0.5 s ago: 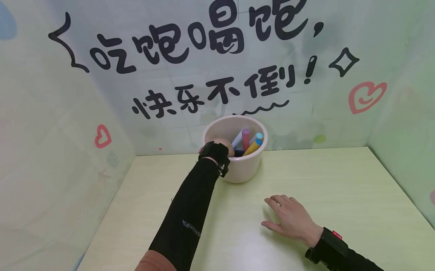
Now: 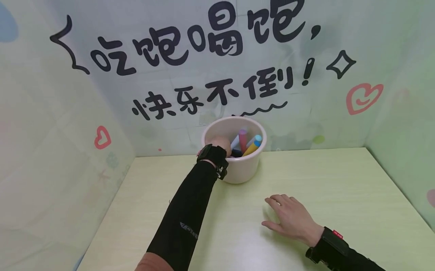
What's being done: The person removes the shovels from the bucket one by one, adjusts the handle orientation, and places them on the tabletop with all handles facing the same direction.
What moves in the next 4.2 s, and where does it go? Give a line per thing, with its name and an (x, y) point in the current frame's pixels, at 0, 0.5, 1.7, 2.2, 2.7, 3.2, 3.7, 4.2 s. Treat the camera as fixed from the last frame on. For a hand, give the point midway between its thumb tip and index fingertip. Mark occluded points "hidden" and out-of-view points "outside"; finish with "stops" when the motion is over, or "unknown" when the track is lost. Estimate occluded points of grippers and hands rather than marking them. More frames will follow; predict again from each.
light blue toy shovel: hidden (229, 138) (211, 161) (233, 178) (250, 189) (256, 191) (259, 192) (259, 200)
left hand: (223, 151) (220, 148) (198, 181) (217, 198) (233, 209) (240, 208) (241, 202) (247, 211)
right hand: (260, 208) (263, 206) (268, 203) (267, 188) (262, 171) (260, 170) (264, 174) (262, 185)

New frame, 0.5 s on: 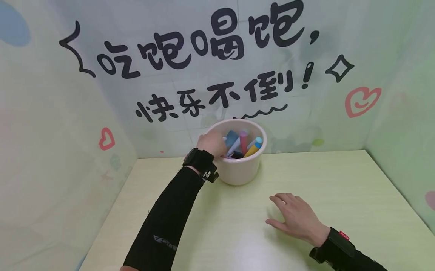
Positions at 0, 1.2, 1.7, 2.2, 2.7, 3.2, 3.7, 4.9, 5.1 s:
light blue toy shovel: (230, 139) (212, 162) (234, 178) (251, 190) (257, 191) (260, 192) (259, 200) (247, 200) (234, 196)
left hand: (221, 149) (200, 181) (219, 198) (234, 208) (241, 208) (242, 202) (248, 211) (236, 210) (225, 205)
right hand: (264, 207) (269, 204) (268, 189) (262, 171) (261, 171) (264, 174) (262, 185) (254, 188) (253, 190)

